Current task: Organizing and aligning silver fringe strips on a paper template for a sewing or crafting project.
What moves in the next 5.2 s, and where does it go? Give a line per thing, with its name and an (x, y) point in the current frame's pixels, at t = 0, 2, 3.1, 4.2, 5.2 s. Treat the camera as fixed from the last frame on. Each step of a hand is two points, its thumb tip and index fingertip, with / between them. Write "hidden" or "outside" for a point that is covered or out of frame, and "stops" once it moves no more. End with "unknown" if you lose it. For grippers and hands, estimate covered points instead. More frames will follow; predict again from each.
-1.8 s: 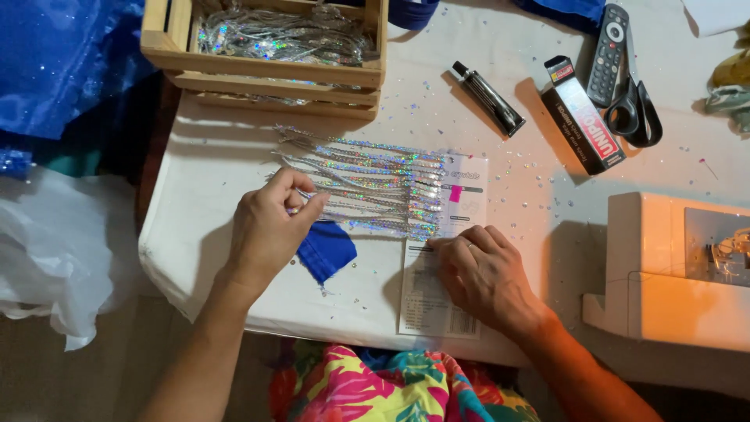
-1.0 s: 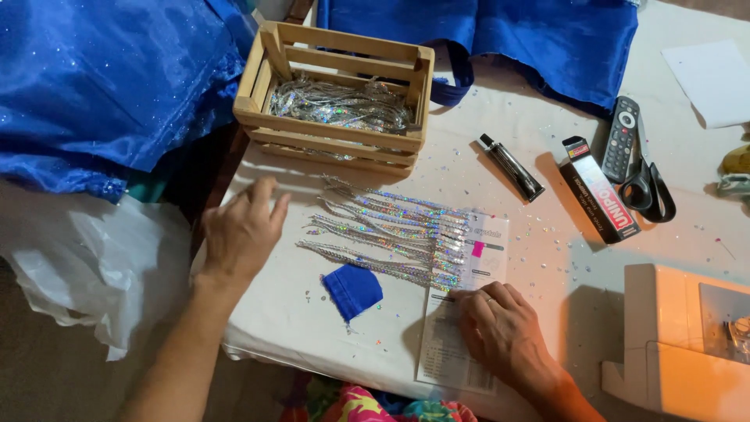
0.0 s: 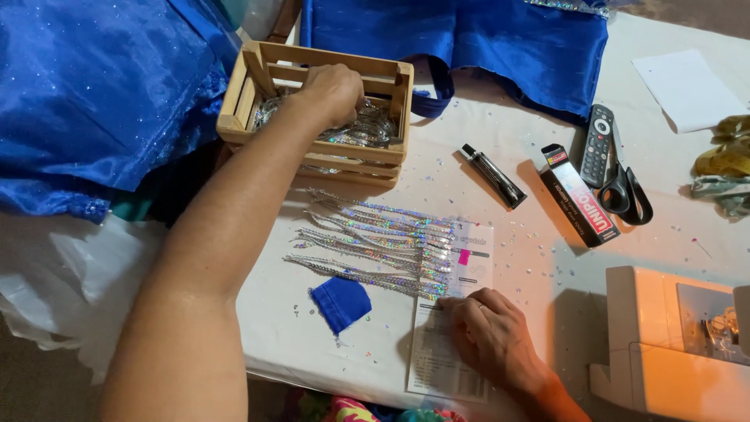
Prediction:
silver sequin strip: hidden hidden (400, 305) (438, 303) (439, 306)
right hand: (455, 312)/(464, 327) (487, 290)/(493, 291) (457, 320)/(463, 305) (448, 302)/(455, 301) (448, 309)/(454, 311)

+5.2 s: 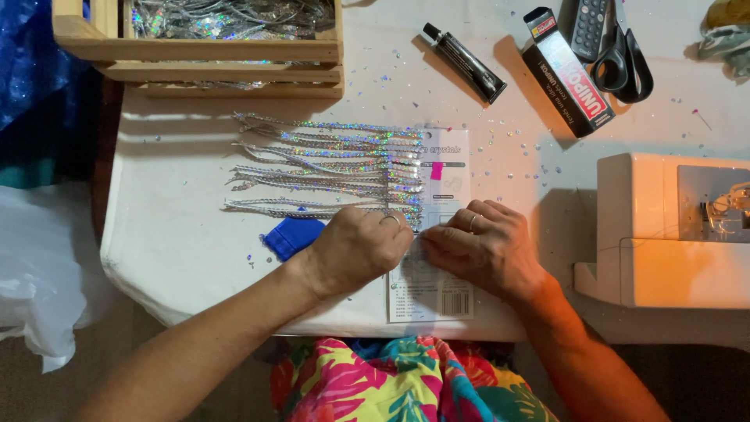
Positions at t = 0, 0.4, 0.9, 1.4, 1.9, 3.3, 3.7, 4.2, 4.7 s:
silver sequin strip: (415, 232) (417, 230) (414, 227) (339, 230) (323, 221) stops
left hand: (395, 224)/(392, 246) (396, 225)/(392, 245) (398, 228)/(394, 234) (321, 210)/(323, 198) (258, 199)/(243, 191) outside (296, 15)/(292, 5) (290, 27)/(300, 16) (271, 5)/(279, 3)
right hand: (423, 237)/(430, 238) (425, 237)/(423, 234) (423, 239)/(419, 235) (430, 238)/(418, 237) (427, 242)/(414, 241) (430, 251)/(416, 236) (430, 248)/(416, 236) (429, 248)/(416, 235) (432, 245)/(424, 236)

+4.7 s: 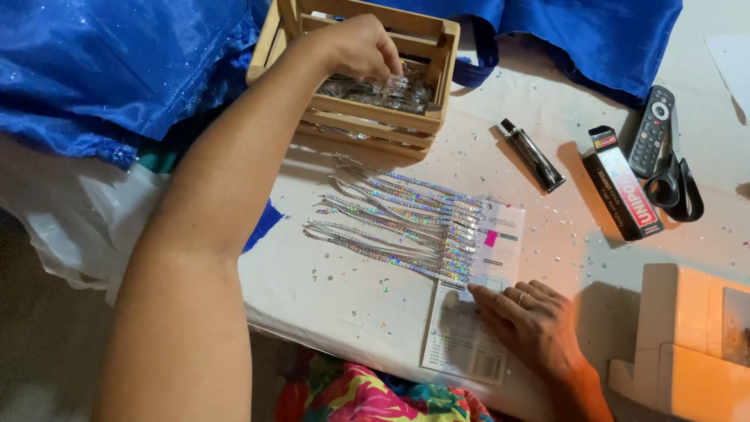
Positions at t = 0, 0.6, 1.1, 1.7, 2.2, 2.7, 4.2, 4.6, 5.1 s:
silver sequin strip: (395, 81) (386, 61) (391, 120) (400, 209) (375, 277) (380, 280) (379, 281) (373, 270) (386, 269)
left hand: (392, 83)/(398, 82) (392, 67)/(393, 63) unknown
right hand: (478, 301)/(473, 290) (476, 300)/(479, 290) (474, 297)/(479, 288) (512, 281)/(510, 266) (507, 291)/(501, 274) (498, 292)/(490, 288) (488, 300)/(471, 291) (488, 301)/(469, 294) (476, 305)/(467, 298)

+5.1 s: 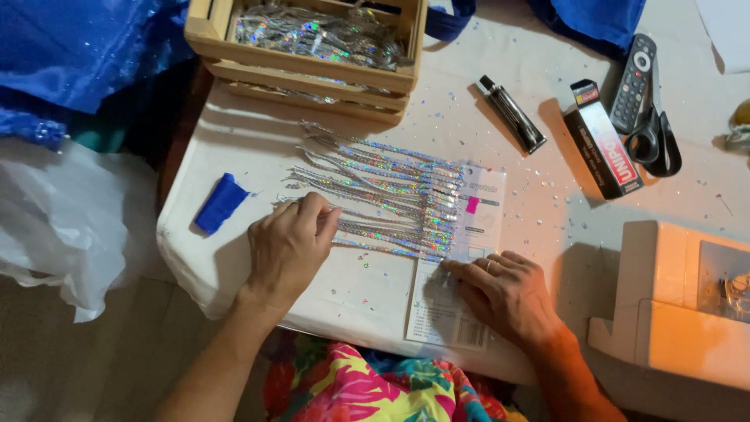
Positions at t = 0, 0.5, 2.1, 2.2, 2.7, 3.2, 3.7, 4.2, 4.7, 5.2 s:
silver sequin strip: hidden hidden hidden (380, 28) (396, 291) (414, 271) (420, 268) (439, 268) (445, 259) (444, 262)
left hand: (338, 211)/(321, 217) (284, 77)/(267, 79) unknown
right hand: (456, 277)/(447, 270) (456, 281)/(446, 269) (468, 275)/(453, 260) (465, 274)/(453, 260) (466, 267)/(462, 265) (476, 273)/(485, 266) (447, 265)/(450, 266) (450, 264)/(451, 267) (482, 259)/(485, 252) (475, 264)/(472, 264)

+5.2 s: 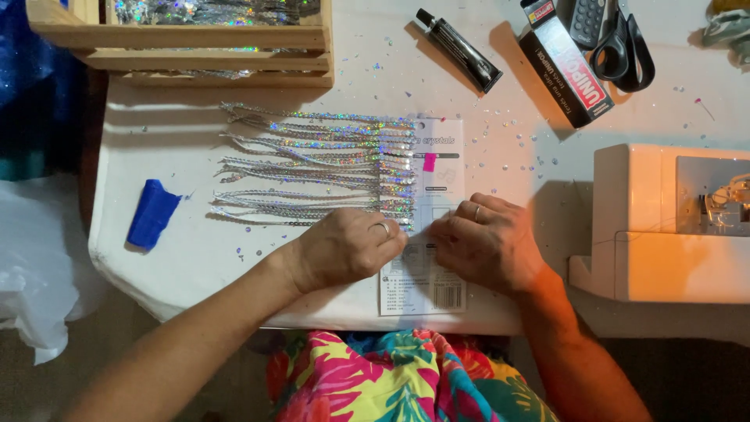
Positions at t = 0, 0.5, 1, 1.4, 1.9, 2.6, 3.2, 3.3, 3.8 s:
silver sequin strip: (407, 232) (413, 231) (414, 229) (413, 230) (352, 240) (304, 233) stops
left hand: (401, 227)/(388, 245) (408, 232)/(395, 242) (407, 231)/(398, 239) (410, 232)/(398, 240) (343, 229)/(343, 218) (188, 152)/(182, 139) (275, 12)/(289, 8) (279, 17)/(288, 16) (260, 14)/(287, 24)
right hand: (436, 230)/(432, 231) (432, 234)/(421, 235) (430, 237)/(412, 236) (428, 241)/(416, 240) (426, 248)/(409, 242) stops

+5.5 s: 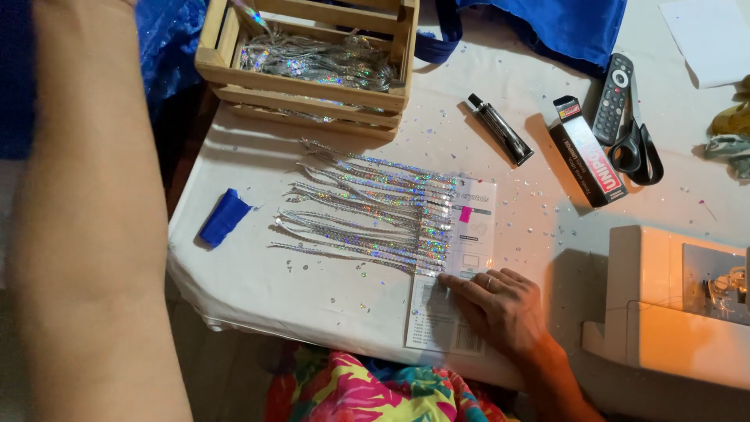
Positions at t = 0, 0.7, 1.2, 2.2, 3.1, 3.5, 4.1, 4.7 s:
silver sequin strip: (253, 16) (441, 278) (448, 276) (378, 246) (377, 251) (376, 252) (369, 286) (373, 286)
left hand: (287, 12)/(282, 10) (440, 279)/(436, 286) (448, 272)/(440, 279) (442, 273)/(434, 278) (435, 273)/(428, 282) (432, 276)/(432, 280) (358, 268)/(357, 267) (354, 283)/(355, 274)
right hand: (452, 292)/(442, 278) (461, 284)/(447, 276) (470, 280)/(452, 274) (472, 280)/(465, 282) (470, 296)/(467, 305) (464, 302)/(461, 305) (460, 302)/(448, 300) (449, 304)/(447, 299)

